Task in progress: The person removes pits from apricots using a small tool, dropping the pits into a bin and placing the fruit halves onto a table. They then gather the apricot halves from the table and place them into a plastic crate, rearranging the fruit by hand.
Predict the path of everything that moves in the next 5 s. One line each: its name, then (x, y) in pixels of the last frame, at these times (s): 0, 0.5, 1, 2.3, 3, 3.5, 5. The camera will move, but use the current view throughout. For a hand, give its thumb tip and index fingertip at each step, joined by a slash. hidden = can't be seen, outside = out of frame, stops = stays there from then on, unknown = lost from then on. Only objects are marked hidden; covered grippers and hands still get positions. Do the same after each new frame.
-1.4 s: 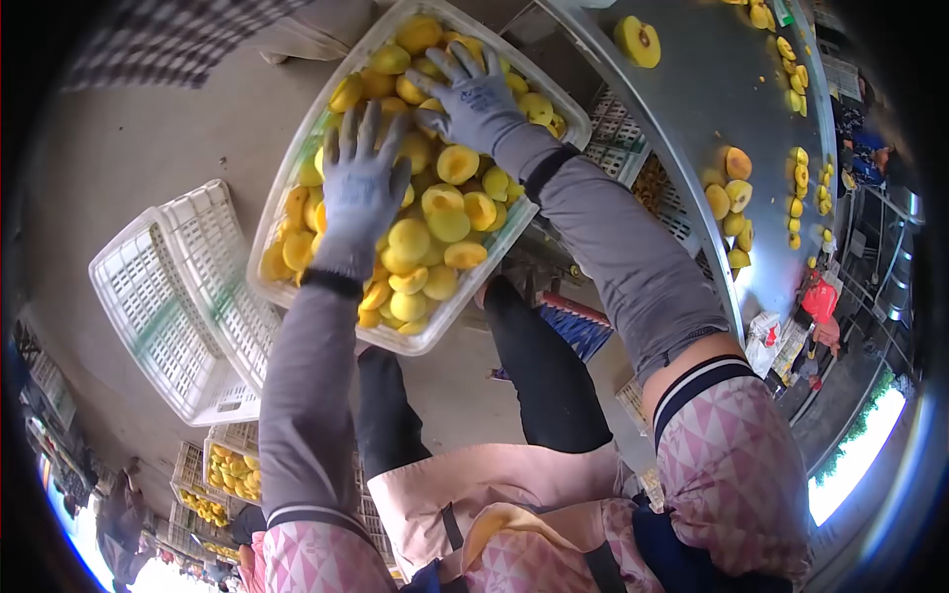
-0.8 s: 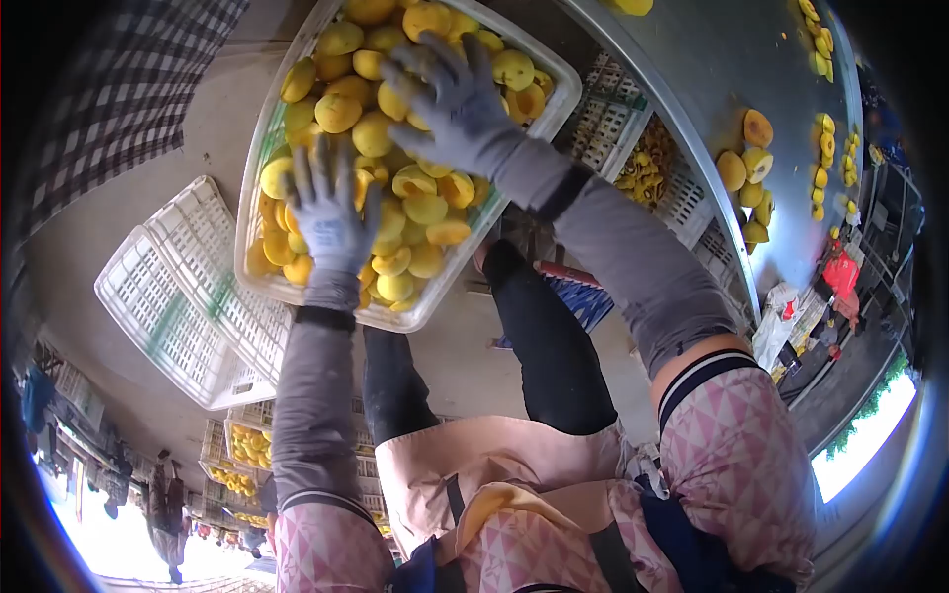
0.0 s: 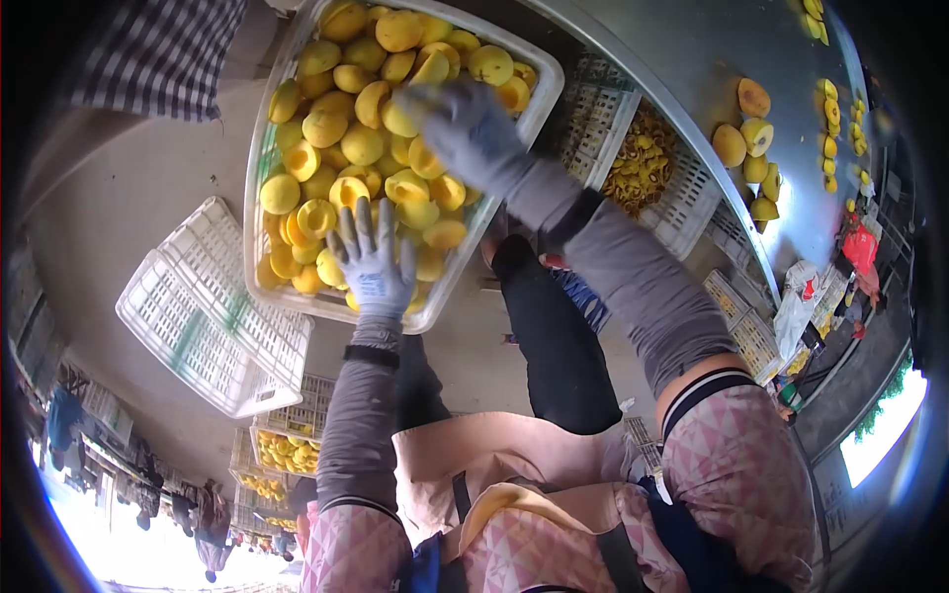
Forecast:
yellow apricot half: (403, 114) (449, 170) (341, 298) hidden hidden hidden hidden
left hand: (407, 241)/(385, 201) (383, 260)/(368, 225) (324, 309)/(307, 298) (349, 200)/(308, 165) (388, 183)/(352, 135) (450, 149)/(436, 103) (319, 162)/(293, 117)
right hand: (425, 135)/(400, 102) (452, 186)/(451, 156) (354, 311)/(351, 283) (415, 230)/(428, 213) (443, 209)/(456, 183) (463, 162)/(459, 142) (387, 118)/(371, 68)

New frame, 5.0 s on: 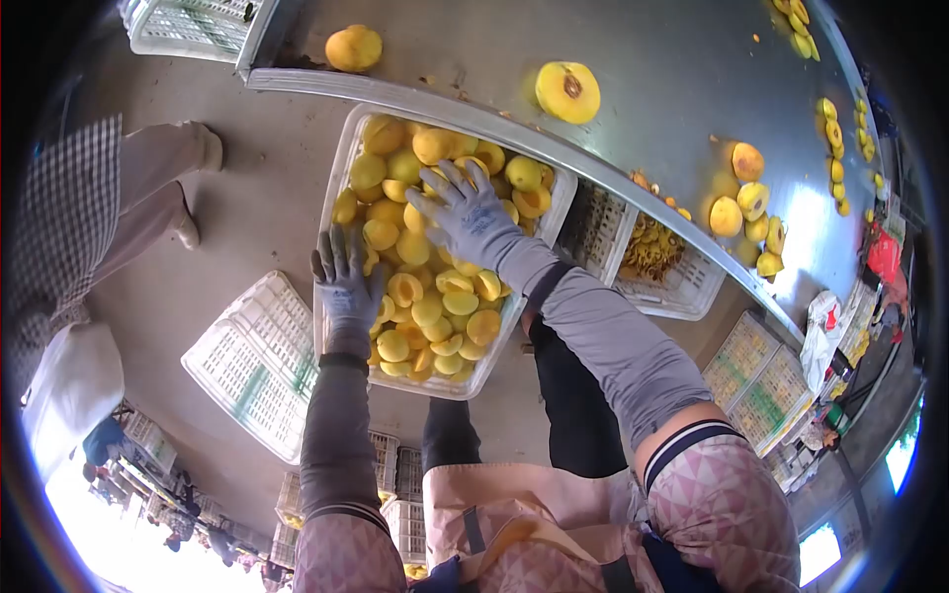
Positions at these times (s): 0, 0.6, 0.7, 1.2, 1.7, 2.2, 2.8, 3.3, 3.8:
white plastic crate of apricot halves: (434, 245) (434, 245) (434, 245) (434, 245) (434, 245) (434, 245) (434, 245) (433, 266) (435, 275)
left hand: (377, 265)/(352, 229) (371, 264)/(350, 234) (397, 280)/(360, 253) (457, 294)/(428, 265) (388, 296)/(355, 272) (387, 282)/(356, 257) (453, 325)/(422, 307) (408, 375)/(395, 363) (366, 377)/(361, 370)
right hand: (432, 232)/(413, 190) (432, 235)/(416, 189) (429, 254)/(408, 209) (433, 264)/(404, 237) (434, 308)/(406, 275) (440, 310)/(413, 274) (447, 267)/(430, 236) (467, 130)/(474, 118) (524, 191)/(533, 179)

